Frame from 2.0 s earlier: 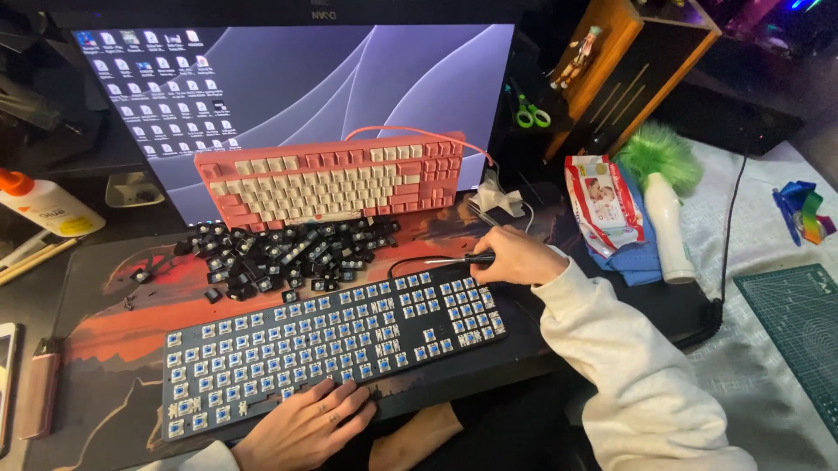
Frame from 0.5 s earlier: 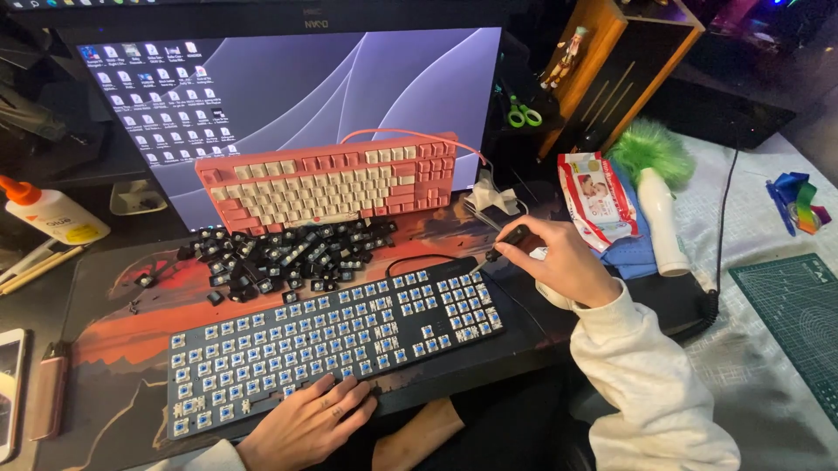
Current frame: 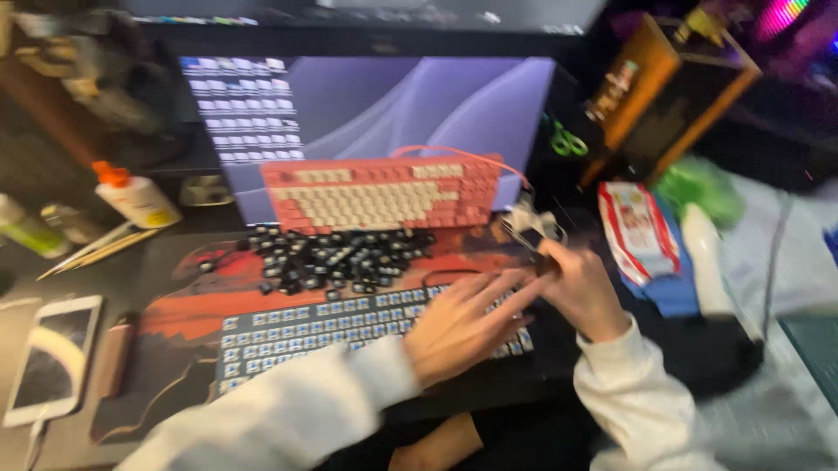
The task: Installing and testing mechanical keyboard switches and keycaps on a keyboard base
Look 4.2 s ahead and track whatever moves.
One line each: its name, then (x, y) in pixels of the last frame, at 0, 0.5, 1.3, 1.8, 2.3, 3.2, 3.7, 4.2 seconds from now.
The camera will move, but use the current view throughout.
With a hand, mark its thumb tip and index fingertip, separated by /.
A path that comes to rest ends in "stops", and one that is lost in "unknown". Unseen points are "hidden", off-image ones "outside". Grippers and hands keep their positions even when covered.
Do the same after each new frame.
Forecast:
black-handled screwdriver: (541, 266) (545, 242) (546, 257) (538, 265) (541, 266) (536, 257) (535, 263) (531, 254)
left hand: (527, 315)/(545, 286) (558, 261)/(570, 231) (562, 271)/(555, 254) (557, 269)/(559, 248) (560, 278)/(549, 263) (550, 259)/(549, 249) (548, 266)/(549, 247) (547, 259)/(539, 245)
right hand: (521, 275)/(539, 265) (558, 298)/(577, 269) (577, 309)/(572, 278) (573, 308)/(569, 278) (578, 301)/(584, 267) (585, 303)/(600, 271) (571, 305)/(568, 276) (575, 306)/(570, 276)

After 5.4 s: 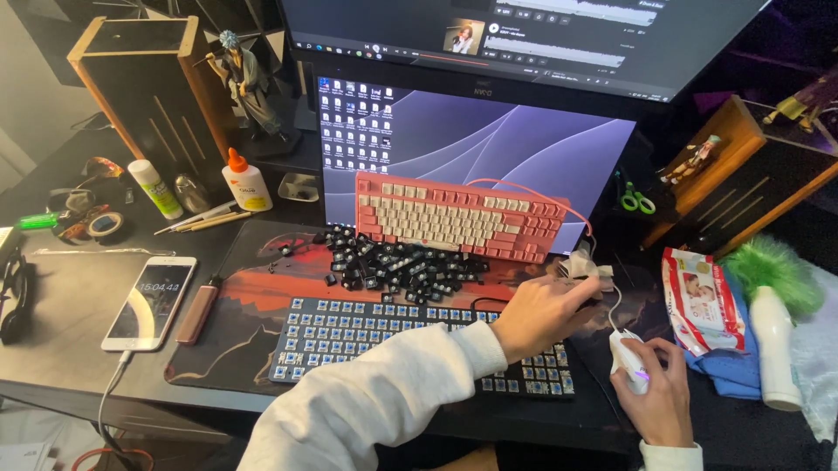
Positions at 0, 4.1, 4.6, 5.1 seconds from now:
white gaming mouse: (631, 360) (660, 361) stops
left hand: (597, 307)/(602, 287) (610, 322)/(616, 318) (612, 324)/(624, 322) (611, 321)/(614, 318)

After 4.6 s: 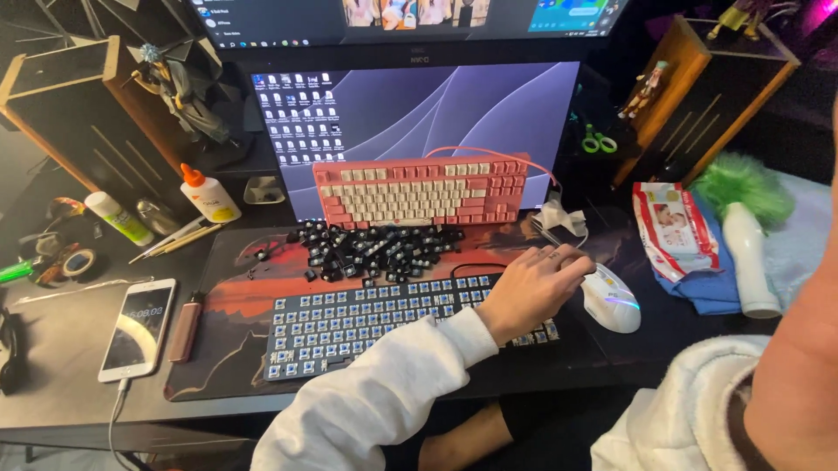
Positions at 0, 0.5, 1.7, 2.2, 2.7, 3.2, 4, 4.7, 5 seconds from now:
black-handled screwdriver: hidden hidden (545, 249) (550, 248) (554, 253) (551, 253) (564, 261) (554, 250) (559, 254)
white gaming mouse: (609, 298) (609, 298) (609, 298) (612, 296) (626, 290) (626, 289) (626, 288) (632, 299) (632, 299)
left hand: (580, 270)/(591, 267) (579, 267)/(581, 264) (559, 253)/(548, 256) (555, 255)/(569, 243) (571, 258)/(561, 245) (559, 257)/(568, 247) (577, 268)/(579, 245) (563, 253)/(556, 246) (568, 257)/(562, 254)

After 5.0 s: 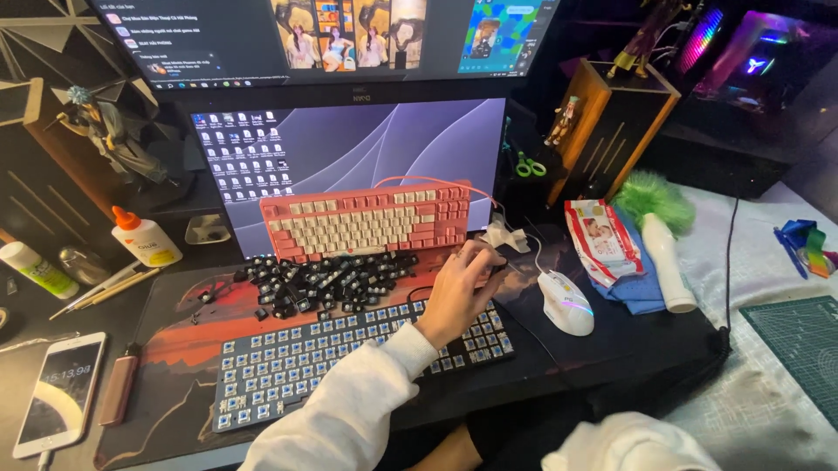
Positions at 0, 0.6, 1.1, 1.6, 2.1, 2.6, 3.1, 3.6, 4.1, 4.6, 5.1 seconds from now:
white gaming mouse: (566, 302) (566, 302) (566, 302) (566, 302) (557, 304) (559, 307) (558, 307) (559, 307) (560, 307) (555, 309) (545, 310)
right hand: (586, 270)/(577, 265) (580, 350)/(565, 341) unknown

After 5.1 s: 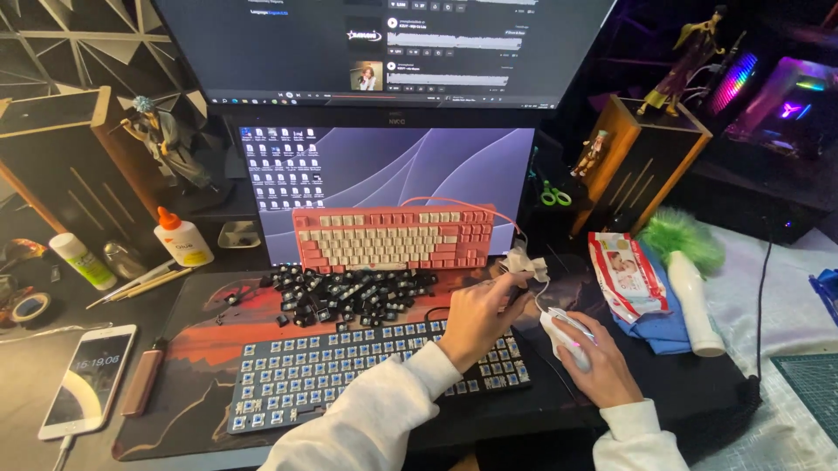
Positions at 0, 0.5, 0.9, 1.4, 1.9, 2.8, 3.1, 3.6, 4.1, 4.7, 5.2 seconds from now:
left hand: (528, 294)/(527, 278) (527, 293)/(526, 280) (523, 293)/(523, 282) (524, 292)/(523, 286) (529, 298)/(528, 280) (492, 296)/(525, 293) (453, 297)/(470, 282) (398, 422)/(409, 319) (385, 425)/(399, 321) (232, 314)/(225, 306) (234, 321)/(232, 314)
right hand: (560, 349)/(553, 321) (568, 346)/(561, 320) (574, 349)/(565, 321) (571, 356)/(564, 326) (564, 349)/(556, 323) (524, 300)/(507, 276) (508, 299)/(519, 290) (517, 312)/(511, 291) (504, 299)/(512, 290) (501, 298)/(541, 315) (495, 288)/(520, 289)

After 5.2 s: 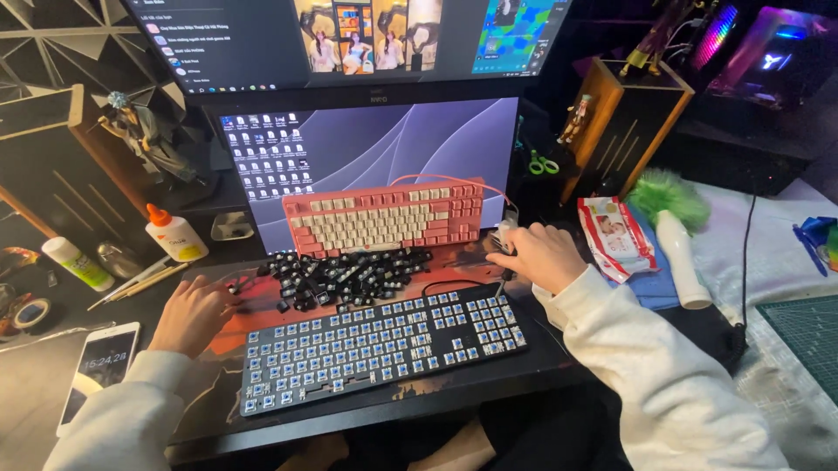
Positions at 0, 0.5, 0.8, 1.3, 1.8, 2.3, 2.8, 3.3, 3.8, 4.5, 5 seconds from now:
black-handled screwdriver: (507, 262) (512, 267) (499, 251) (417, 388) (416, 369) (298, 346) (250, 340) (227, 345) (224, 349) stops
left hand: (237, 312)/(235, 305) (238, 308)/(234, 301) (261, 299)/(260, 286) (381, 377)/(372, 343) (359, 353)/(348, 332) (236, 337)/(233, 330) (251, 368)/(251, 359) (248, 365)/(244, 358) (248, 370)/(231, 367) (251, 370)/(231, 363) (259, 374)/(235, 361)
right hand: (490, 259)/(515, 258) (508, 272)/(514, 266) (481, 265)/(500, 270) (388, 390)/(383, 374) (364, 373)/(363, 352) (282, 361)/(280, 359) (245, 359)/(249, 355) (248, 362)/(259, 355) (244, 362)/(253, 349) (251, 361)/(232, 343) (248, 367)/(234, 351)

